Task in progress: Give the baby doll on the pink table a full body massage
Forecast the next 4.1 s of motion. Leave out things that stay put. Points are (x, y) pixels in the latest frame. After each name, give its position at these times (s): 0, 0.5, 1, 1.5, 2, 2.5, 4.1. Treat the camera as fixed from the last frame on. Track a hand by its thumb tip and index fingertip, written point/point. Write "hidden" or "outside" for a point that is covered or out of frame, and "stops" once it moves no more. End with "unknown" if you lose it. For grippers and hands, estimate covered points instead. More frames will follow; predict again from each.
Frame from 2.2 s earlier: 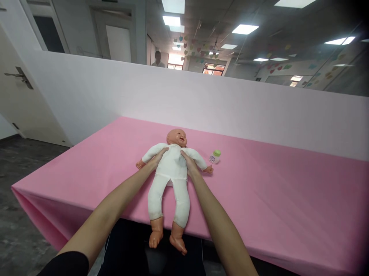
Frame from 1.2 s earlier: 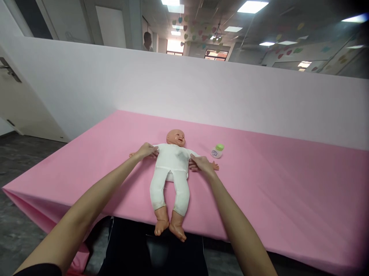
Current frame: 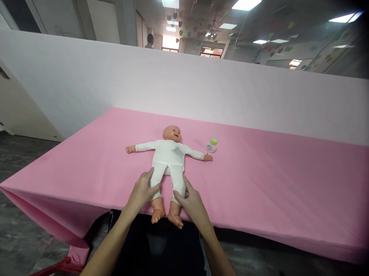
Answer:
left hand: (158, 183)/(156, 167) (161, 152)/(156, 145) (176, 131)/(169, 131) (171, 131)/(168, 133) (192, 127)/(188, 122) (204, 135)/(211, 139) (172, 141)/(183, 136)
right hand: (176, 190)/(180, 173) (184, 158)/(185, 155) (179, 130)/(175, 132) (174, 131)/(176, 128) (192, 130)/(189, 131) (215, 142)/(213, 139) (159, 150)/(165, 133)

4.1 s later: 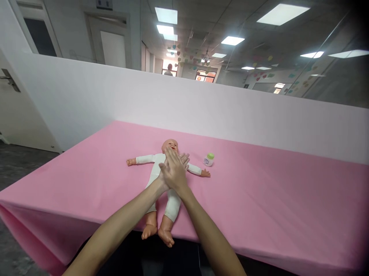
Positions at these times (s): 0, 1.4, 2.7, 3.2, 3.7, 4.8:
left hand: (170, 154)/(181, 149) (172, 142)/(168, 142) (169, 140)/(168, 144) (169, 141)/(167, 142) (171, 146)/(168, 147) (169, 152)/(166, 147)
right hand: (158, 162)/(164, 147) (174, 143)/(174, 144) stops

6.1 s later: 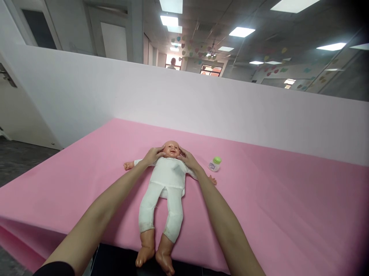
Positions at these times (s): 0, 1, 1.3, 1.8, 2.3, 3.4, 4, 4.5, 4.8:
left hand: (165, 153)/(167, 147) (134, 169)/(134, 167) (135, 159)/(134, 155) (151, 152)/(149, 149) (168, 173)/(168, 174) (162, 162)/(160, 162) (140, 152)/(137, 153) (150, 155)/(147, 154) (164, 174)/(164, 177)
right hand: (176, 156)/(177, 145) (203, 185)/(210, 184) (204, 181)/(208, 178) (207, 162)/(208, 160) (174, 181)/(170, 177) (184, 171)/(184, 167) (206, 167)/(206, 167) (196, 166)/(198, 163) (175, 182)/(170, 181)

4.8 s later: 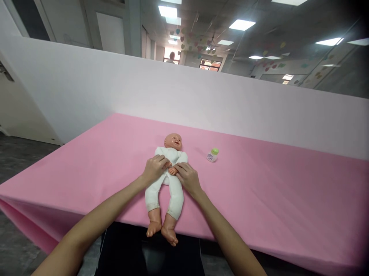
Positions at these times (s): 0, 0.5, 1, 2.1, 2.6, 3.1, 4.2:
left hand: (167, 163)/(167, 166) (139, 145)/(136, 147) (157, 147)/(154, 146) (145, 144)/(142, 145) (168, 162)/(169, 165) (138, 149)/(135, 151) (138, 147)/(136, 149)
right hand: (177, 170)/(173, 169) (207, 159)/(206, 162) (192, 158)/(193, 155) (203, 155)/(203, 156) (179, 169)/(175, 167) (209, 161)/(210, 166) (209, 161)/(210, 163)

